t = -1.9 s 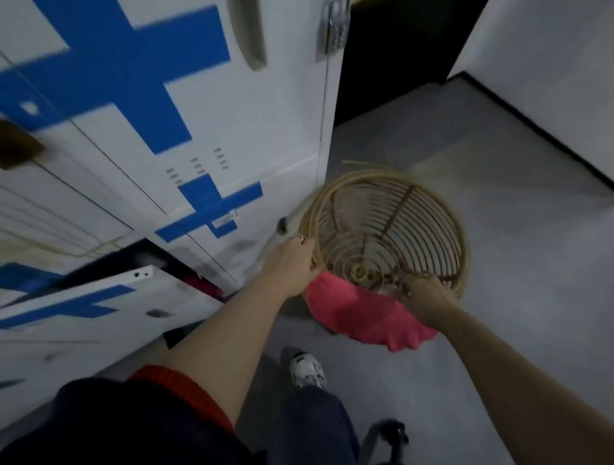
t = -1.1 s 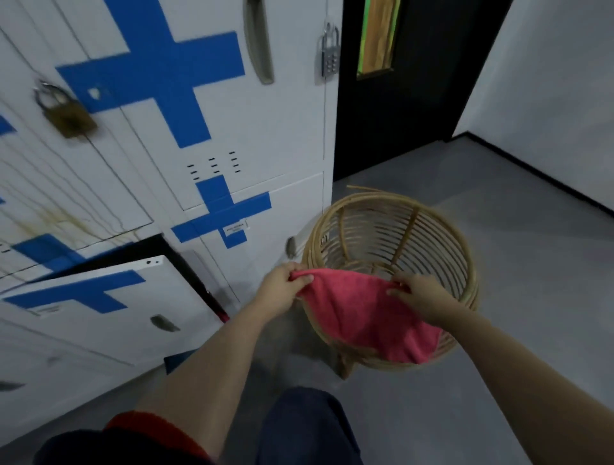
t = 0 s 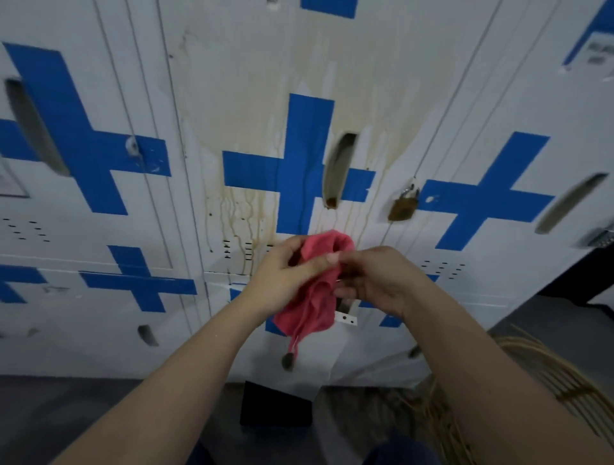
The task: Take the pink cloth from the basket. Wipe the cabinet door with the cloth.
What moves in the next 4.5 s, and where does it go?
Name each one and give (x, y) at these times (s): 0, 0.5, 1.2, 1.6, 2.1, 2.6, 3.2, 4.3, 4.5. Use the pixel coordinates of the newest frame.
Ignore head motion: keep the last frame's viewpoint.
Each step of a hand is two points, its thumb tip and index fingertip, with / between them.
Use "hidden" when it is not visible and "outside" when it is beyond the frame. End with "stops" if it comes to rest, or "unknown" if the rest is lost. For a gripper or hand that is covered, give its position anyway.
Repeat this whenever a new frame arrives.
pink cloth: (315, 288) (272, 259) (308, 216) (293, 86) outside outside outside outside outside
left hand: (345, 257)/(334, 241) (295, 184)/(306, 179) (307, 158)/(318, 164) (251, 32)/(265, 56) outside outside outside outside outside
right hand: (331, 256)/(323, 261) (291, 236)/(324, 188) (324, 187)/(303, 174) (314, 63)/(298, 74) outside outside outside outside outside

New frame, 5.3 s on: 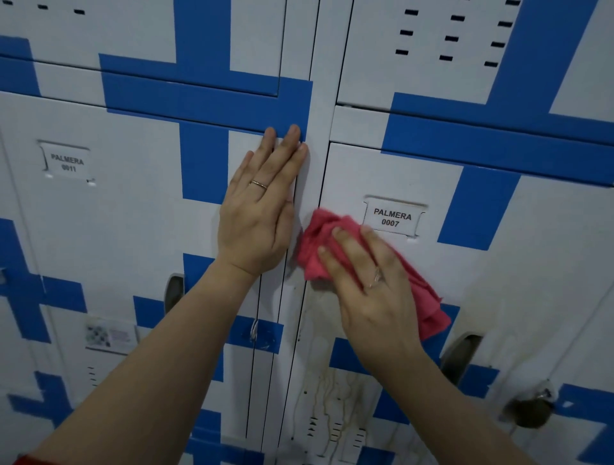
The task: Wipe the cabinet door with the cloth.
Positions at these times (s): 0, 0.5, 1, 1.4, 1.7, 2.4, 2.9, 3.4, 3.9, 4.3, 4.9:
pink cloth: (365, 267) (370, 280) (363, 278) (361, 284) (359, 288) (368, 314) (435, 282) (417, 293) (481, 285) (502, 307) (594, 274)
left hand: (282, 183)/(291, 137) (280, 182)/(290, 137) (282, 182)/(290, 138) (302, 185)/(292, 137) (295, 184)/(291, 137) (293, 185)/(293, 139) (333, 177)/(340, 127) (332, 185)/(334, 135) (371, 178)/(375, 123) (506, 113)/(549, 43) (509, 109)/(540, 40)
right hand: (347, 269)/(333, 237) (354, 279)/(340, 248) (355, 272)/(334, 248) (347, 287)/(331, 256) (352, 287)/(326, 259) (344, 318)/(331, 291) (425, 283)/(416, 252) (408, 297)/(389, 266) (454, 283)/(432, 260) (475, 318)/(457, 283) (567, 288)/(592, 251)

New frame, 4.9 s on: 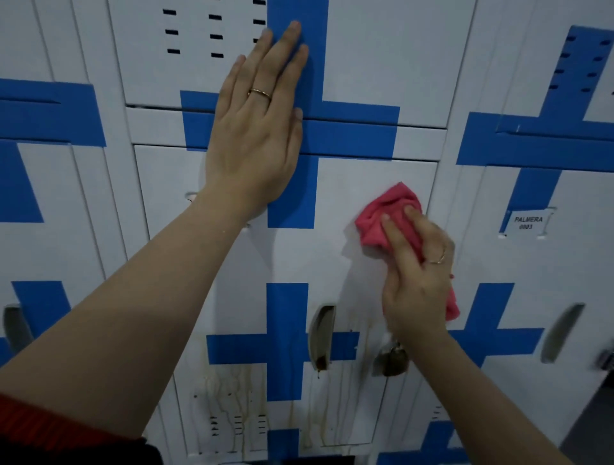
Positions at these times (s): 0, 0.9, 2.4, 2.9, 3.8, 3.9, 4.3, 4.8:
pink cloth: (401, 235) (382, 259) (367, 355) (359, 315) (334, 317) (324, 309) (339, 332) (321, 341)
left hand: (287, 100)/(291, 35) (291, 101)/(295, 37) (287, 99)/(291, 42) (306, 156)/(315, 107) (289, 212)/(304, 172) stops
right hand: (389, 250)/(393, 215) (360, 273)/(365, 241) (357, 352)/(371, 331) (356, 315)/(366, 282) (309, 321)/(321, 289) (305, 325)/(315, 287) (328, 329)/(338, 298) (297, 341)/(276, 329)

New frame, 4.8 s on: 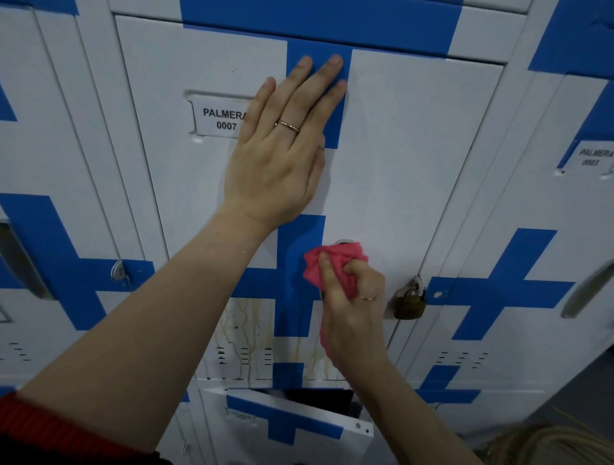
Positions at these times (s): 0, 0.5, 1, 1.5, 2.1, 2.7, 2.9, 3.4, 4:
pink cloth: (336, 278) (330, 326) (334, 291) (338, 304) (340, 319) (324, 350) (306, 339) (323, 298) (313, 316)
right hand: (309, 278)/(288, 263) (294, 341)/(285, 323) (355, 258)/(359, 234) (347, 283)/(356, 253) (343, 299)/(341, 271) (322, 325)/(323, 328) (301, 305)/(300, 312) (344, 261)/(359, 235) (324, 274)/(341, 251)

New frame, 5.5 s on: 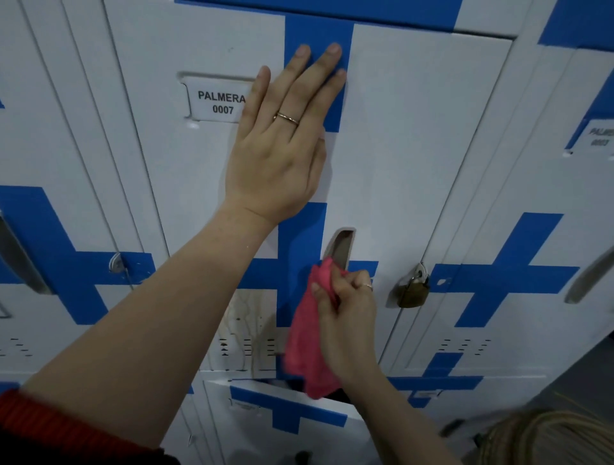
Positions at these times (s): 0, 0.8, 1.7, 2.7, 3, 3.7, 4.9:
pink cloth: (312, 331) (297, 337) (335, 349) (336, 354) (319, 348) (344, 342) (341, 353)
left hand: (307, 118)/(330, 57) (307, 120)/(329, 59) (304, 121)/(329, 59) (304, 121)/(329, 62) (304, 122)/(328, 64) (333, 269)/(344, 249) (329, 287)/(302, 270)
right hand: (321, 277)/(322, 273) (321, 277)/(323, 270) (323, 295)/(320, 283) (332, 292)/(332, 282) (320, 295)/(324, 273) (351, 306)/(352, 287) (359, 306)/(376, 296)

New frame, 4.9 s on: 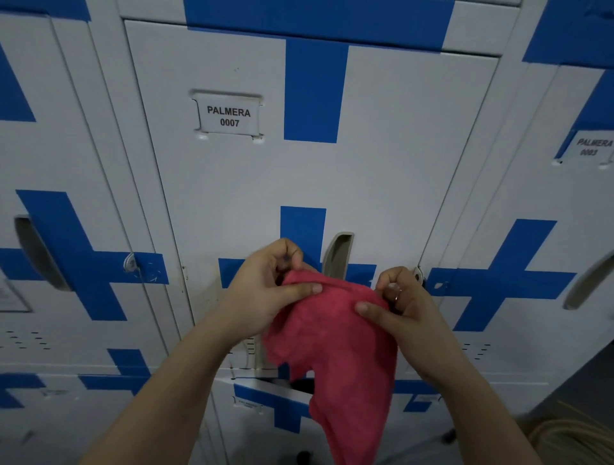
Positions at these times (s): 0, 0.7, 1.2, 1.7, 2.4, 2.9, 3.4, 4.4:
pink cloth: (338, 350) (346, 295) (347, 278) (346, 280) (344, 269) (346, 275) (347, 277) (345, 288)
left hand: (327, 287)/(302, 272) (316, 249)/(314, 222) (339, 276)/(345, 232) (342, 286)/(343, 242) (340, 269)/(340, 234) (344, 284)/(337, 241) (342, 282)/(337, 241) (343, 292)/(331, 254)
right hand: (355, 306)/(372, 298) (368, 251)/(367, 234) (361, 315)/(364, 268) (366, 308)/(361, 257) (368, 296)/(362, 249) (362, 292)/(363, 249) (373, 294)/(368, 258) (350, 345)/(369, 293)

